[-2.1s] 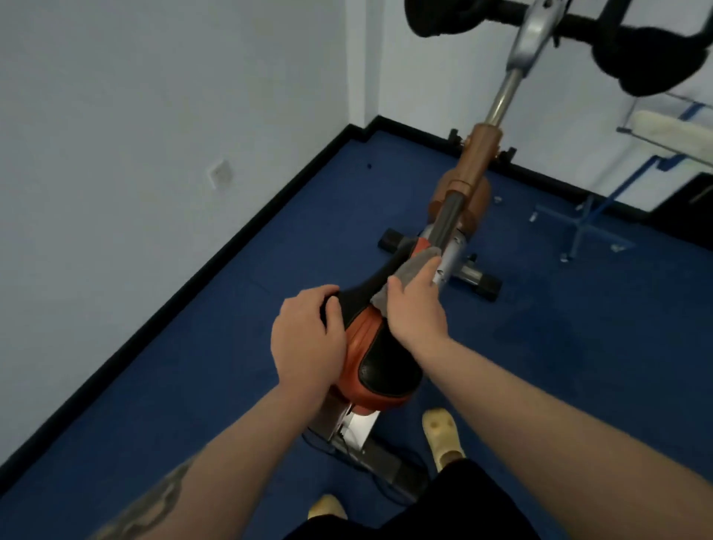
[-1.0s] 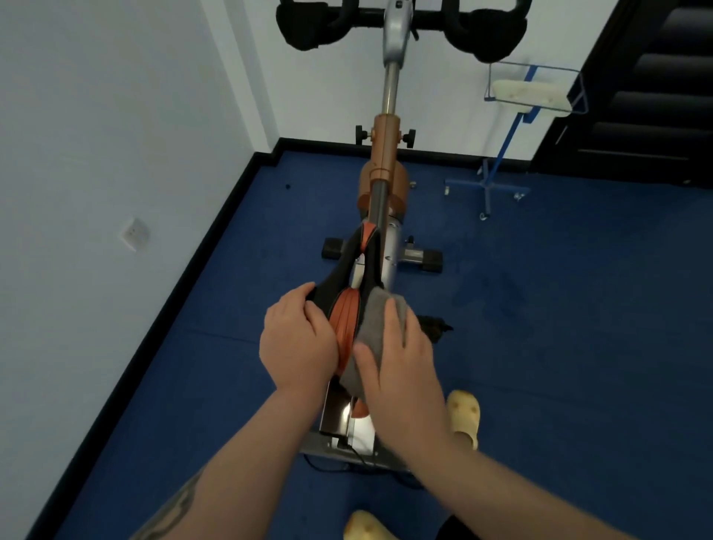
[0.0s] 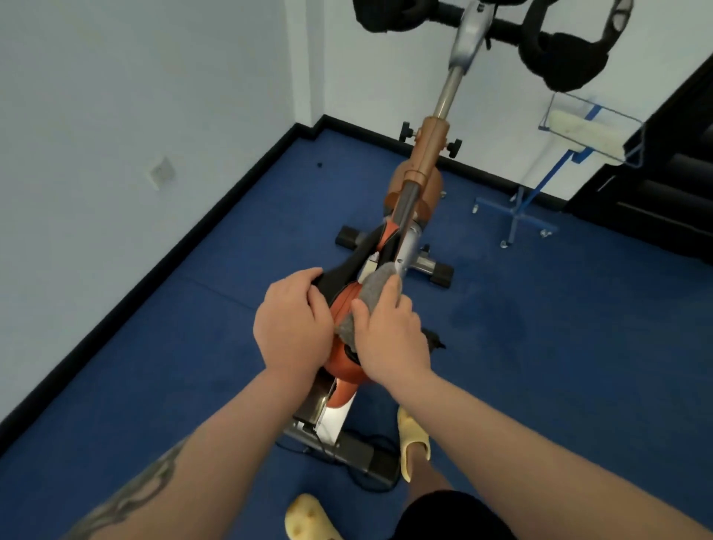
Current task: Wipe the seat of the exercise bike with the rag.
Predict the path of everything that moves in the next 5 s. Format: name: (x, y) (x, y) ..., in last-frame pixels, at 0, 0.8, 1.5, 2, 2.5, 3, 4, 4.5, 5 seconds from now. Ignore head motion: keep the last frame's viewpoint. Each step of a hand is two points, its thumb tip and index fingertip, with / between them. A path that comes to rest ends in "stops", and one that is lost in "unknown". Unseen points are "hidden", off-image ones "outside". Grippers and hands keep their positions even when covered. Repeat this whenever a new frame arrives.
gray rag: (369, 301) (383, 241) (345, 274) (311, 329) (298, 311) (327, 284) (307, 314) (308, 324) (312, 317)
left hand: (306, 287)/(317, 270) (302, 288)/(313, 271) (308, 328)/(268, 319) (364, 336)/(304, 359) (367, 335)/(329, 358) (369, 339)/(307, 340) (363, 347)/(318, 354) (371, 339)/(334, 351) (372, 336)/(329, 353)
right hand: (353, 297)/(392, 270) (378, 220)/(369, 219) (330, 255)/(316, 252) (302, 355)/(298, 370) (251, 334)/(272, 339) (303, 256)/(313, 274) (262, 348)/(287, 352) (290, 350)/(276, 355) (293, 336)/(274, 348)

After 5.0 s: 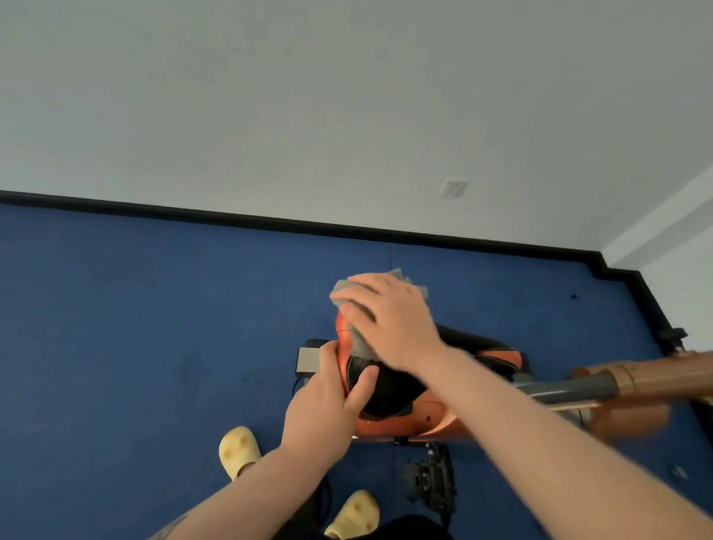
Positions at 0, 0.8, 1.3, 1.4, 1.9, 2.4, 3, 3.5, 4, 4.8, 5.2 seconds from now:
gray rag: (369, 313) (371, 302) (393, 317) (381, 321) (365, 310) (362, 316) (403, 320) (456, 340) (482, 344) (429, 355) (411, 371)
left hand: (374, 369)/(348, 344) (370, 370)/(348, 345) (368, 367)/(348, 344) (371, 367)/(351, 344) (368, 368)/(346, 345) (374, 366)/(353, 334) (356, 308)/(363, 282) (397, 308)/(409, 301) (401, 306)/(415, 307) (393, 299)/(414, 308) (392, 299)/(416, 310)
right hand: (345, 302)/(332, 296) (351, 272)/(348, 299) (377, 277)/(374, 278) (369, 294)/(354, 280) (335, 280)/(343, 311) (337, 294)/(328, 283) (398, 288)/(397, 296) (459, 318)/(449, 320) (459, 335)/(500, 334) (418, 354)/(449, 347) (411, 363)/(459, 370)

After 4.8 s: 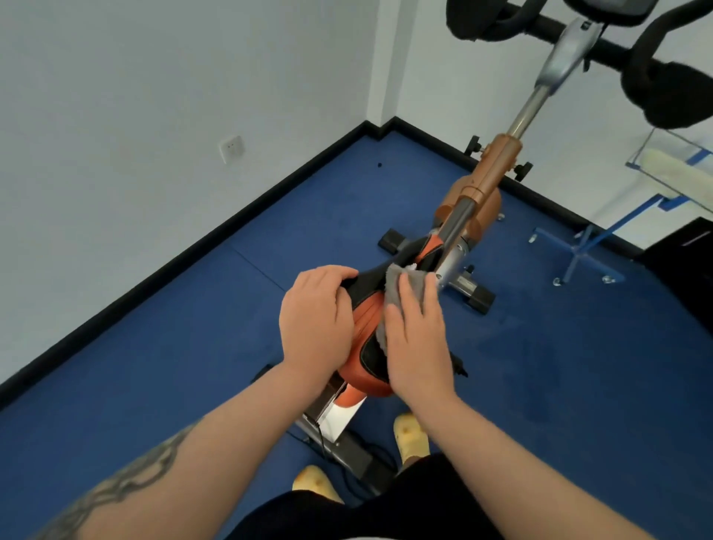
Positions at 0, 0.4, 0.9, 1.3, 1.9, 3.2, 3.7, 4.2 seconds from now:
gray rag: (401, 297) (407, 322) (406, 311) (403, 297) (392, 304) (399, 303) (396, 314) (420, 252)
left hand: (336, 287)/(355, 276) (338, 288)/(358, 277) (339, 286)/(358, 276) (338, 287)/(360, 277) (338, 287)/(359, 278) (340, 287)/(360, 277) (339, 286)/(358, 276) (326, 289)/(320, 282)
right hand: (398, 305)/(403, 277) (405, 317)/(430, 285) (405, 301)/(432, 277) (389, 296)/(418, 264) (388, 305)/(407, 276) (391, 304)/(411, 270) (384, 312)/(420, 275) (403, 269)/(377, 255)

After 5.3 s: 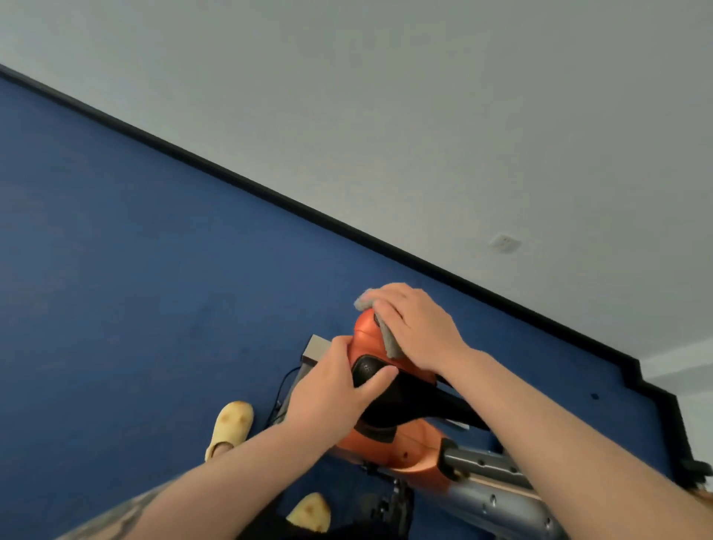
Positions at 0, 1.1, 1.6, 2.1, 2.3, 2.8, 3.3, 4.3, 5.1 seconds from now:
gray rag: (385, 322) (426, 345) (412, 322) (425, 327) (466, 389) (497, 399) (477, 396) (437, 377) (407, 383)
left hand: (395, 367)/(364, 345) (391, 368)/(364, 306) (392, 369)/(369, 306) (397, 312)/(410, 304) (400, 322)/(417, 308) (412, 340)/(432, 326) (419, 327)/(430, 332) (402, 320)/(429, 324) (404, 320)/(428, 324)
right hand: (380, 296)/(357, 304) (437, 315)/(424, 308) (412, 296)/(397, 314) (405, 320)/(407, 293) (474, 353)/(467, 358) (467, 375)/(504, 373) (472, 380)/(522, 420) (414, 359)/(452, 353) (404, 368)/(453, 399)

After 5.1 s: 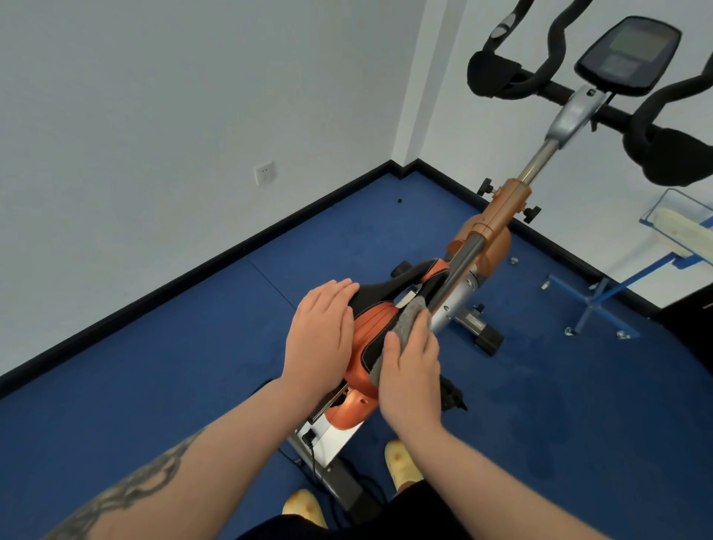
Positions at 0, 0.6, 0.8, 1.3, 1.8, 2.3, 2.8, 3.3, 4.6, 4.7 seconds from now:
gray rag: (401, 332) (432, 266) (431, 266) (415, 284) (419, 276) (375, 304) (344, 307) (345, 328) (341, 303) (327, 308)
left hand: (346, 305)/(353, 286) (353, 293)/(362, 285) (347, 294)/(362, 284) (340, 296)/(353, 284) (336, 324)/(322, 299) (335, 342)/(316, 327) (395, 335)/(342, 354) (403, 338)/(364, 366) (343, 340)/(327, 322) (331, 337)/(324, 317)
right hand: (393, 328)/(425, 302) (428, 260)/(442, 247) (416, 272)/(397, 260) (406, 256)/(403, 270) (408, 277)/(399, 281) (358, 283)/(342, 282) (319, 301)/(297, 312) (332, 337)/(317, 353) (325, 285)/(311, 291) (311, 303)/(297, 304)

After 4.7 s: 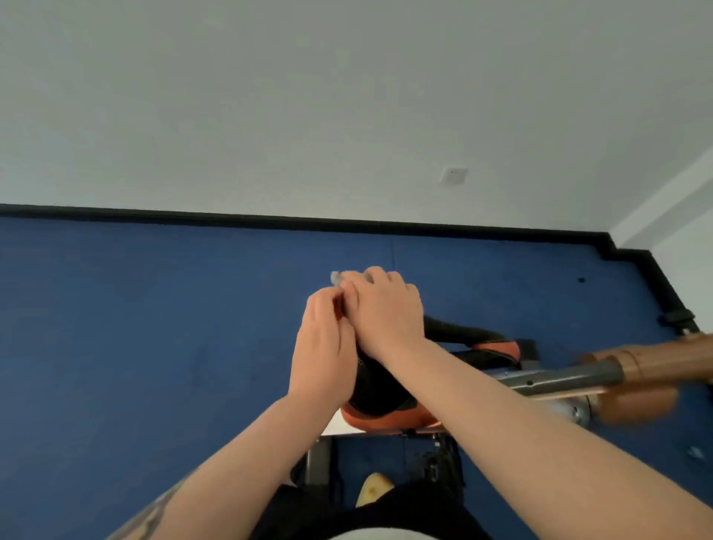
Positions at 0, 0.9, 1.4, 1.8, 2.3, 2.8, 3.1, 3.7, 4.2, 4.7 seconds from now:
gray rag: (365, 296) (475, 339) (450, 350) (401, 362) (416, 354) (416, 364) (429, 359) (479, 345) (418, 319) (356, 310)
left hand: (341, 317)/(348, 297) (374, 312)/(399, 294) (374, 300)/(399, 296) (373, 301)/(400, 295) (375, 305)/(400, 298) (375, 302)/(398, 297) (383, 298)/(402, 297) (385, 295)/(405, 297) (348, 325)/(343, 290) (373, 359)/(350, 336)
right hand: (351, 280)/(348, 276) (483, 316)/(482, 313) (440, 337)/(497, 357) (373, 352)/(420, 346) (401, 349)/(440, 341) (412, 351)/(464, 369) (427, 349)/(477, 366) (488, 324)/(485, 302) (413, 314)/(416, 312) (352, 311)/(328, 293)

